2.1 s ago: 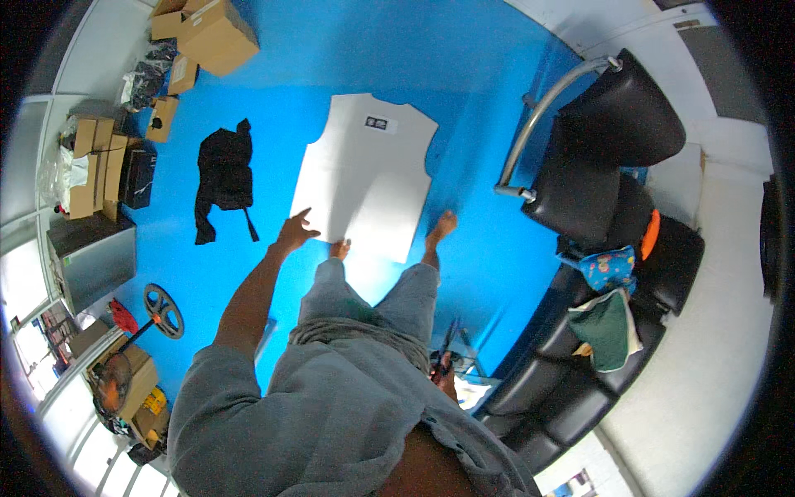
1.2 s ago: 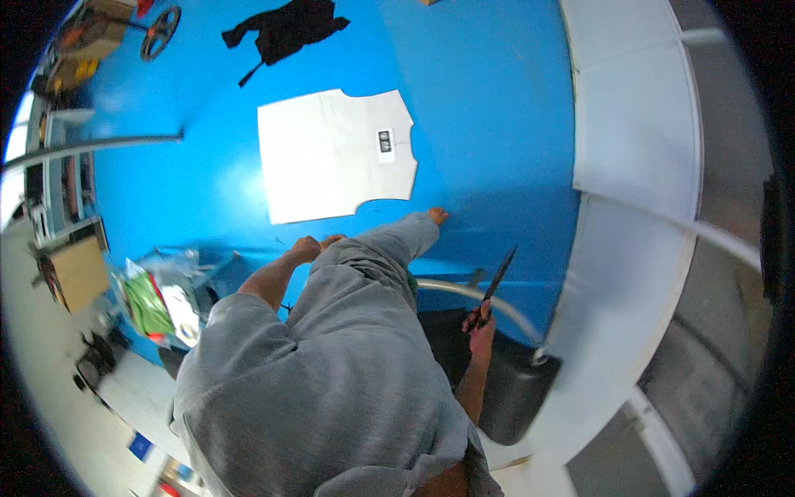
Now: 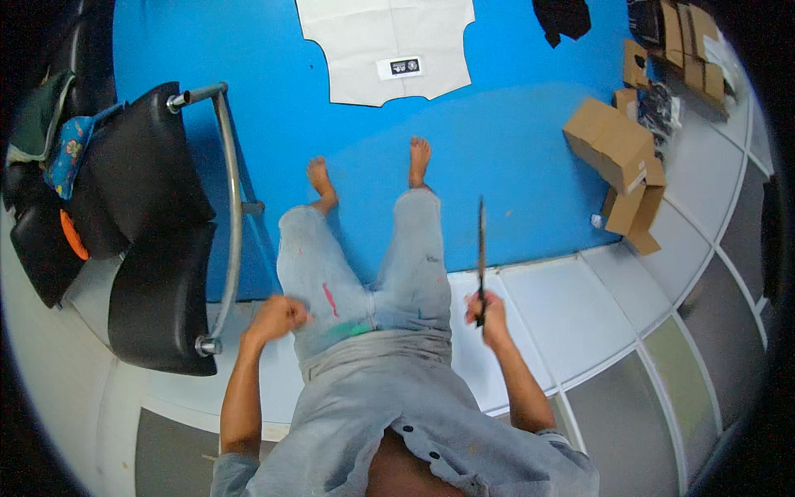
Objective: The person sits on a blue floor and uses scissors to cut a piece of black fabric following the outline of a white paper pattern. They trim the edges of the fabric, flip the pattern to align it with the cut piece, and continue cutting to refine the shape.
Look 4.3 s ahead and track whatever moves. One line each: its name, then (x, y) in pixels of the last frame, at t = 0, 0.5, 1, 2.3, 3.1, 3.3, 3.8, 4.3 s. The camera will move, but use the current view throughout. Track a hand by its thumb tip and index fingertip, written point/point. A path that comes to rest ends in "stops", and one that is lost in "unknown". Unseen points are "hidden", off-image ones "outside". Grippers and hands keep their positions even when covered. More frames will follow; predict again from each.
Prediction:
large black-handled scissors: (481, 267) (507, 137) (503, 126) (496, 124) stops
white paper shirt pattern: (388, 31) (388, 31) (388, 31) (400, 87) (395, 75) (388, 48) (396, 24) (394, 21)
left hand: (308, 316)/(301, 319) (351, 95)/(343, 74) (400, 84)/(396, 60) unknown
right hand: (470, 299)/(474, 302) (494, 138)/(492, 149) (485, 131)/(492, 144) (429, 91)/(438, 77) (427, 90)/(437, 75) (429, 92)/(439, 78) (440, 91)/(450, 77) (442, 88)/(449, 74)

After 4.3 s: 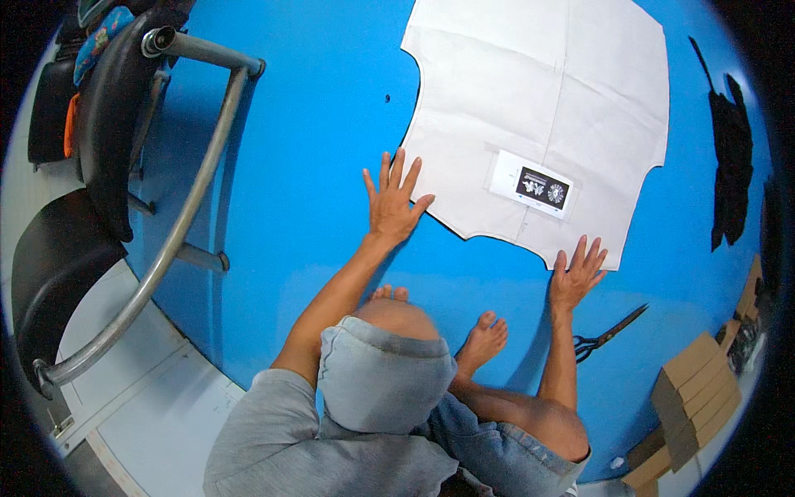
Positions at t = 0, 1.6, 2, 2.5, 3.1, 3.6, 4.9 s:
white paper shirt pattern: (547, 106) (546, 121) (540, 131) (548, 85) stops
left hand: (432, 198)/(416, 161) (389, 169)/(377, 171) (390, 171)/(375, 168) (452, 159)/(467, 131) (466, 197)/(495, 149) (461, 201)/(500, 146) outside
right hand: (564, 252)/(586, 235) (563, 247)/(585, 232) (562, 246)/(584, 233) (565, 249)/(587, 236) (568, 249)/(592, 238) (562, 344)/(573, 352) unknown

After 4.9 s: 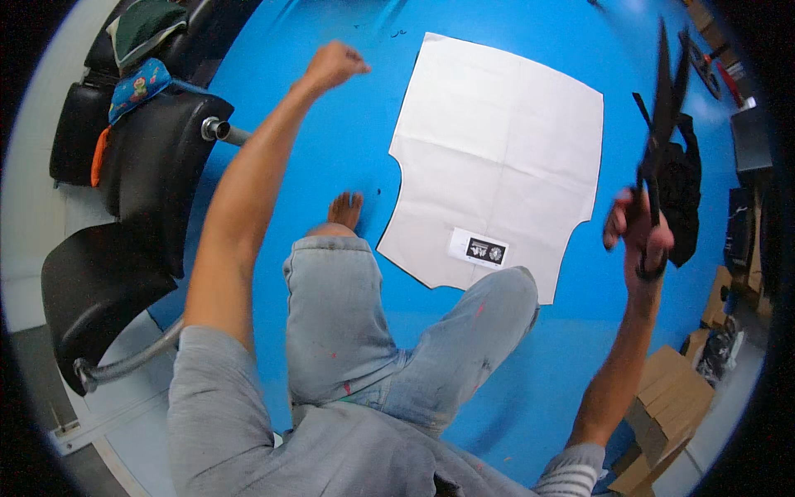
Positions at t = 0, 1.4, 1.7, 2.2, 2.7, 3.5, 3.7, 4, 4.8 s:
large black-handled scissors: (655, 149) (399, 124) (393, 108) (400, 72) (402, 72) (414, 138) (483, 183) (599, 246) (533, 319)
thin black fabric scrap: hidden (409, 59) (407, 54) (407, 51) (406, 50) (380, 52) (350, 62) stops
left hand: (370, 68)/(361, 60) (417, 53)/(418, 54) (415, 50)/(416, 47) (413, 49)/(413, 46) (413, 48)/(412, 45) (383, 48)/(383, 45) (355, 73)/(346, 60) (411, 144)/(417, 108) (403, 130)/(411, 98)
right hand: (665, 247)/(617, 202) (394, 160)/(393, 173) (394, 135)/(387, 155) (404, 95)/(394, 114) (401, 96)/(396, 115) (408, 175)/(408, 190) (467, 221)/(457, 240) (588, 277)/(564, 295) (503, 306)/(502, 327)

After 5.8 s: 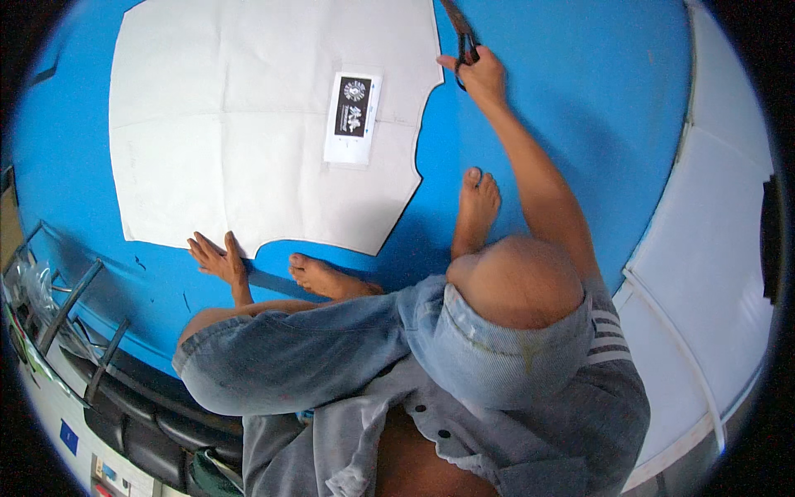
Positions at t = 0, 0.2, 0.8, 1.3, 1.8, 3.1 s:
large black-handled scissors: (461, 25) (486, 39) (583, 44) (582, 37) (579, 17) (568, 24)
left hand: (229, 233)/(196, 233) (208, 244)/(182, 246) (290, 124)/(278, 76) (360, 161)/(312, 187) (341, 192)/(309, 227) (353, 189)/(311, 225)
right hand: (439, 64)/(470, 65) (481, 73)/(486, 84) (564, 59)/(592, 60) (565, 58)/(587, 62) (564, 42)/(584, 51) (408, 36)/(390, 2)

